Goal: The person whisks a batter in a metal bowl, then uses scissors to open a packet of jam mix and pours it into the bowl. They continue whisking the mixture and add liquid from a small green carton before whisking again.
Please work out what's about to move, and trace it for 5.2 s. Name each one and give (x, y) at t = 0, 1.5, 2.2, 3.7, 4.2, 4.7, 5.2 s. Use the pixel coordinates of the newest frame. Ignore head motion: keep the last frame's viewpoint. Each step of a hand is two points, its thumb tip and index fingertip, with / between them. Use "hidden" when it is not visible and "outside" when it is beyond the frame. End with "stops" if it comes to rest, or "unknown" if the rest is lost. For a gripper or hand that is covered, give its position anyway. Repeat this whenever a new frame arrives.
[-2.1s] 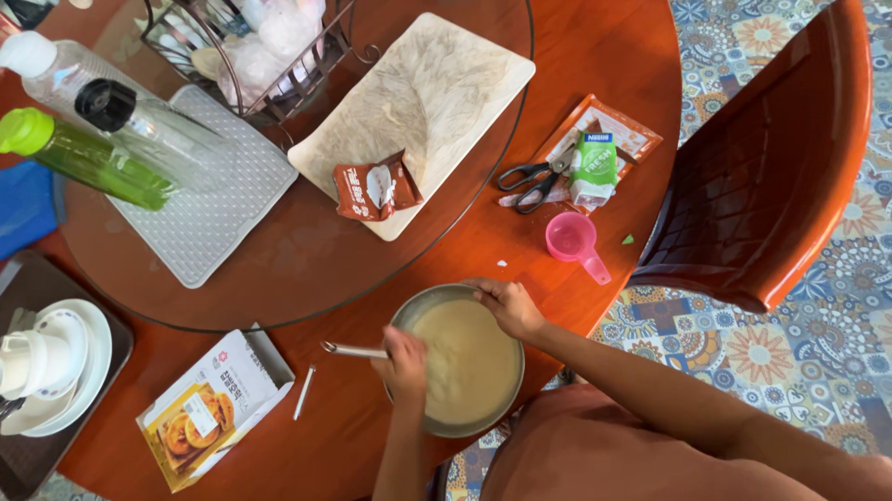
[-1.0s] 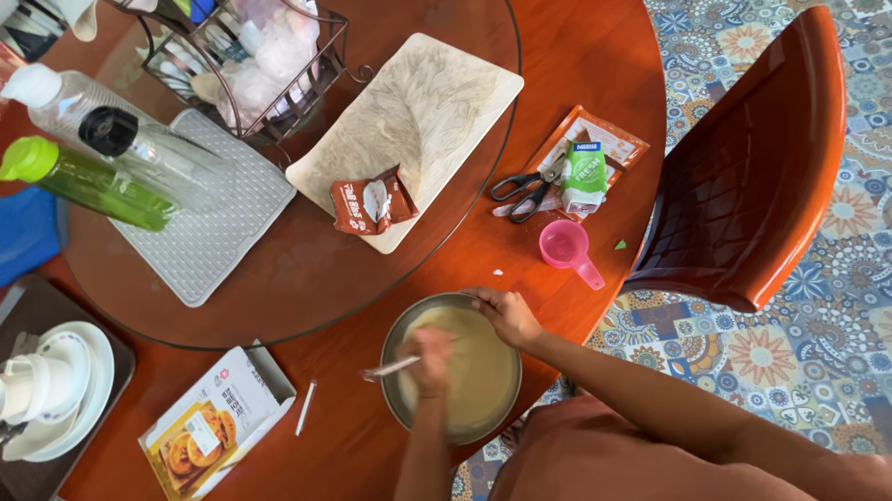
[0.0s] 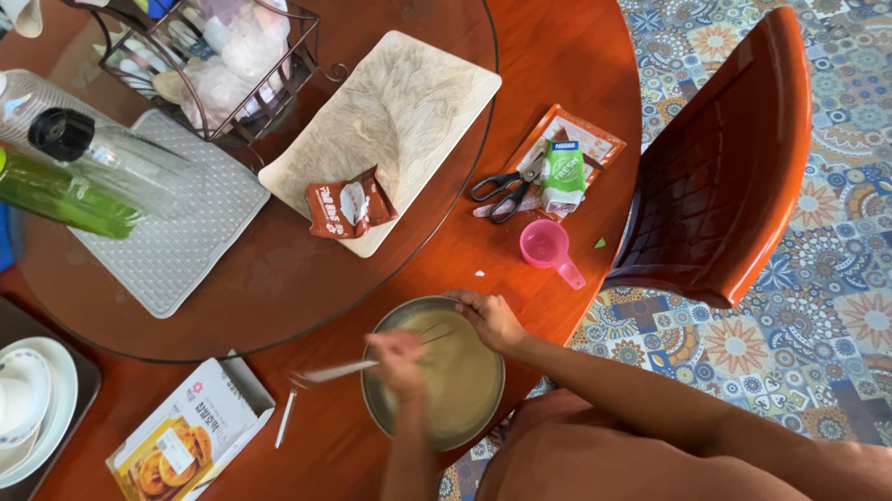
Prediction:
metal whisk: (374, 362) (398, 385) (403, 378) (380, 375) (351, 370) (383, 335) (406, 342)
metal bowl of batter: (433, 373) (433, 373) (433, 368) (426, 372) (430, 360) stops
left hand: (377, 345)/(400, 365) (385, 353)/(409, 371) (394, 350)/(412, 373) (390, 337)/(406, 366) (367, 342)/(388, 362) (387, 319)/(403, 352) (400, 312)/(424, 332)
right hand: (460, 306)/(448, 295) (462, 307)/(451, 295) (472, 313)/(462, 299) (457, 307)/(446, 283) (486, 340)/(478, 299) (454, 290)/(447, 270) (448, 290)/(439, 277)

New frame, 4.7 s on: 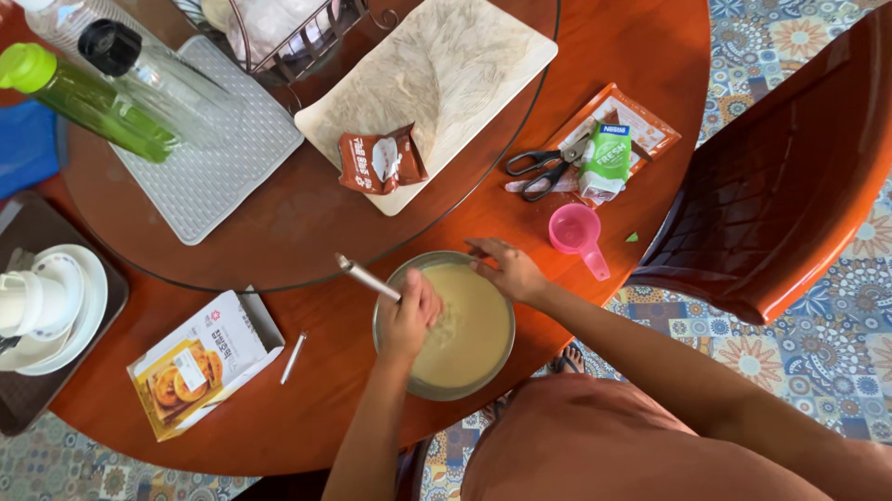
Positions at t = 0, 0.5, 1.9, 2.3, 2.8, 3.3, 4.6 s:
metal whisk: (399, 296) (420, 307) (427, 301) (410, 309) (388, 310) (402, 308) (363, 299)
left hand: (405, 281)/(416, 316) (419, 277)/(440, 301) (422, 285)/(433, 309) (402, 289)/(418, 312) (400, 277)/(415, 309) (399, 278)/(415, 308) (380, 281)/(402, 305)
right hand: (476, 263)/(471, 242) (470, 263)/(462, 248) stops

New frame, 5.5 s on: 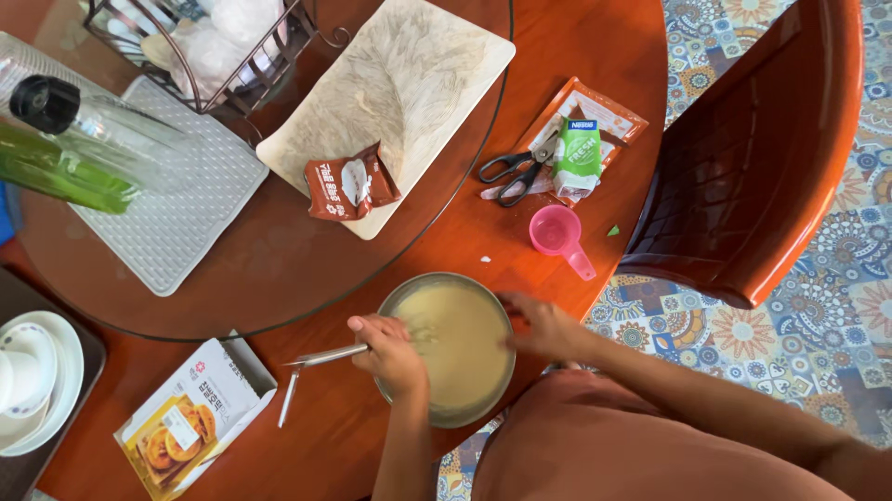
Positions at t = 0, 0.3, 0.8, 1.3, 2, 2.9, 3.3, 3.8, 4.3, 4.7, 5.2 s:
metal whisk: (362, 348) (422, 310) (379, 310) (375, 357) (468, 311) (408, 341) (425, 323) (466, 339) (447, 365) (438, 348) (405, 345)
metal bowl of batter: (443, 349) (436, 342) (440, 336) (444, 329) (446, 341) (457, 340) (450, 343) (459, 344) (460, 339) (460, 344) (460, 347)
left hand: (349, 319)/(385, 339) (424, 289)/(437, 307) (369, 283)/(399, 302) (388, 329)/(408, 353) (483, 291)/(478, 316) (423, 320)/(429, 353) (429, 303)/(452, 320) (472, 315)/(482, 340) (461, 329)/(461, 357) (443, 312)/(452, 344) (425, 309)/(435, 334)
right hand: (502, 338)/(495, 289) (500, 335)/(477, 288) (509, 351)/(498, 296) (506, 317)/(502, 277) (506, 305)/(482, 271) (515, 297)/(506, 274) (500, 296)/(483, 269) (485, 282)/(471, 264) (484, 279)/(472, 267) (479, 273)/(471, 268) (477, 274)/(470, 267)

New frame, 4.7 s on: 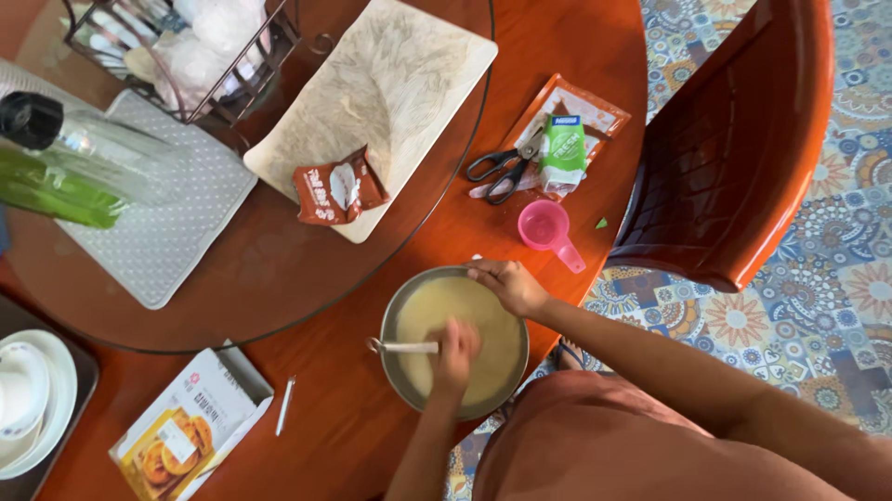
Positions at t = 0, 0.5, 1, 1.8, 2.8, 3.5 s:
metal whisk: (433, 348) (400, 345) (397, 328) (349, 404) (352, 408) (373, 396)
metal bowl of batter: (454, 342) (455, 345) (456, 344) (452, 350) (452, 364) (452, 364)
left hand: (437, 312)/(447, 343) (420, 309)/(430, 333) (408, 312)/(421, 338) (344, 379)/(382, 394) (340, 378)/(376, 395) (370, 371)/(402, 385)
right hand: (472, 272)/(465, 267) (470, 273)/(463, 266) (474, 274)/(468, 269) (495, 400)/(511, 381) (663, 387)/(590, 391) (598, 372)/(613, 362)

